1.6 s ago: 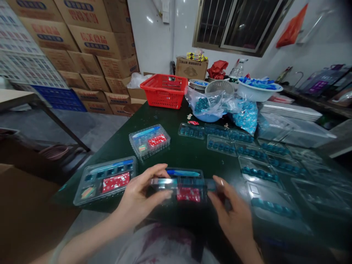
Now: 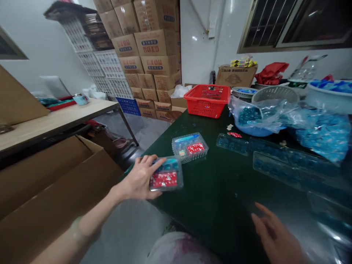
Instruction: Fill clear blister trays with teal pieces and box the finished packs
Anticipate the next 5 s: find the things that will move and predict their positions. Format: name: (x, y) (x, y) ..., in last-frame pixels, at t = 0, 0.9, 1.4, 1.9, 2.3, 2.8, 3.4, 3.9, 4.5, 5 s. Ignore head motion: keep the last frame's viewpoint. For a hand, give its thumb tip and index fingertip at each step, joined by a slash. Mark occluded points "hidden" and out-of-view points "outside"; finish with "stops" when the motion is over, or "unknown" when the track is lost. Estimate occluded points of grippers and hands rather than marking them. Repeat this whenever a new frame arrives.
clear tray with blue pen and red packet: (161, 175) (154, 169) stops
clear blister lid with teal pieces: (161, 172) (154, 167) stops
clear tray with blue pen and red packet: (190, 145) (190, 145) (190, 138) (222, 161) (230, 166) (235, 172) (232, 168) (232, 166) (221, 189) (223, 189)
small pastel eraser: hidden hidden hidden hidden hidden hidden (223, 186) (232, 194) (221, 182) (181, 157)
left hand: (160, 193)/(168, 160) (192, 158)/(193, 134) (190, 147)/(193, 128) (212, 175)/(225, 145) (225, 181)/(232, 150) (231, 189)/(236, 157) (239, 184)/(234, 155) (241, 181)/(236, 156) (217, 187)/(217, 173) (183, 153)/(182, 159)
right hand: (255, 217)/(257, 207) (249, 213)/(248, 207) (249, 209)/(245, 203) (247, 185)/(240, 179) (217, 183)/(215, 172) (224, 188)/(219, 175) (227, 189)/(226, 183) (235, 196)/(234, 193) (220, 183)/(221, 184) (186, 158)/(183, 157)

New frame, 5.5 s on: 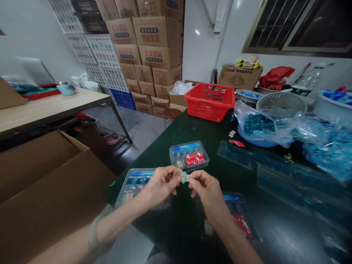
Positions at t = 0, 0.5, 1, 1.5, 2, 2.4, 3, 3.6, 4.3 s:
small pastel eraser: (184, 177) (187, 183) (187, 179) (183, 160) (181, 163) hidden hidden hidden hidden
left hand: (187, 175)/(186, 178) (191, 183)/(192, 184) (192, 179)/(192, 179) (181, 160)/(184, 162) (179, 161)/(182, 163) (182, 161)/(180, 164) (198, 169)/(193, 173) (224, 157)/(232, 153) (236, 165)/(241, 147)
right hand: (191, 177)/(190, 180) (190, 183)/(191, 185) (190, 179)/(189, 180) (204, 177)/(201, 174) (205, 182)/(201, 179) (207, 183)/(204, 179) (271, 194)/(265, 194) outside/(292, 256) outside

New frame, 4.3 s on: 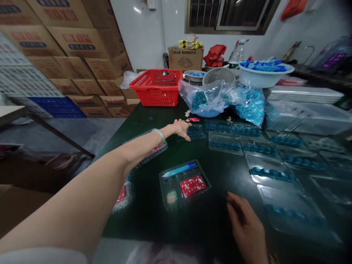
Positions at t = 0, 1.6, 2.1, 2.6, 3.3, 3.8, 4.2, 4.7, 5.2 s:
clear blister lid with teal pieces: (194, 132) (188, 142) (188, 142) (188, 142) (185, 142) (156, 158) (133, 203) (156, 207) (184, 181)
small pastel eraser: (188, 113) (186, 112) (179, 133) (171, 197) stops
left hand: (190, 142)/(192, 125) (190, 117)/(186, 116) (180, 135)/(180, 136) (172, 193)/(169, 200) (167, 162)/(171, 156) (157, 165)/(154, 151) (112, 219)/(118, 158) (118, 205)/(146, 161) (164, 196)/(161, 213)

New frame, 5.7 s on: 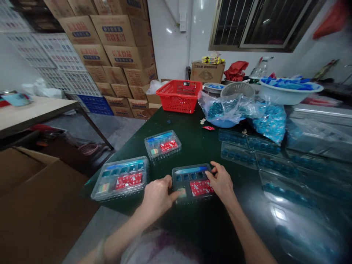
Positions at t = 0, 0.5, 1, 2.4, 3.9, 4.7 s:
clear tray with blue pen and red packet: (195, 183) (196, 187) (193, 203) (118, 178) stops
clear blister lid with teal pieces: (195, 180) (195, 184) (190, 200) (118, 174) stops
clear tray with blue pen and red packet: (163, 144) (163, 144) (163, 144) (163, 144) hidden (195, 190)
left hand: (181, 190)/(171, 191) (201, 211)/(196, 171) (191, 230)/(191, 183) (151, 158)/(149, 129) unknown
right hand: (209, 171)/(211, 163) (210, 172)/(211, 167) (219, 170)/(221, 166) (212, 172)/(213, 168) (218, 166)/(217, 160) (233, 167)/(230, 167)

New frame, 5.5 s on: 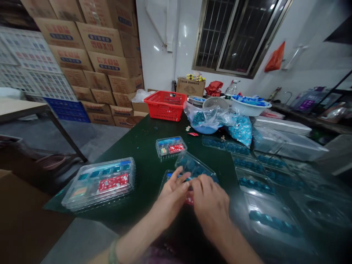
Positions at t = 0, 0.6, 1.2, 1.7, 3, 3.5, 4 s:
clear blister lid with teal pieces: (195, 171) (158, 184) (188, 182) (189, 186) (188, 179) (186, 184) (184, 188)
left hand: (186, 184)/(182, 168) (138, 175)/(160, 157) (199, 204)/(198, 166) (201, 217)/(199, 174) (164, 163)/(179, 156) (169, 175)/(166, 182) (171, 178)/(166, 172)
right hand: (196, 185)/(194, 189) (171, 214)/(169, 201) (214, 208)/(211, 202) (215, 210)/(212, 203) (198, 211)/(199, 201) (203, 183)/(205, 172) (201, 183)/(202, 176)

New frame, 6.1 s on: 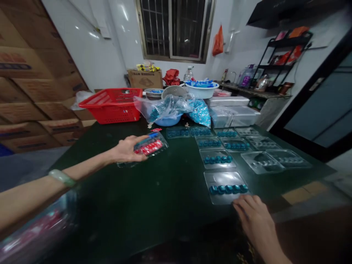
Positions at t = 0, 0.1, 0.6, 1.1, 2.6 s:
clear tray with blue pen and red packet: (143, 149) (154, 163) (154, 193) (152, 196) (152, 196)
clear blister lid with teal pieces: (227, 188) (225, 189) (205, 192) (211, 198) (151, 190)
left hand: (146, 162)/(150, 140) (150, 175)/(156, 149) (157, 209)/(163, 177) (197, 224)/(202, 197) (137, 188)/(132, 180)
right hand: (235, 203)/(233, 204) (231, 203)/(228, 205) (209, 208)/(205, 211) (239, 223)/(232, 202) (169, 178)/(171, 177)

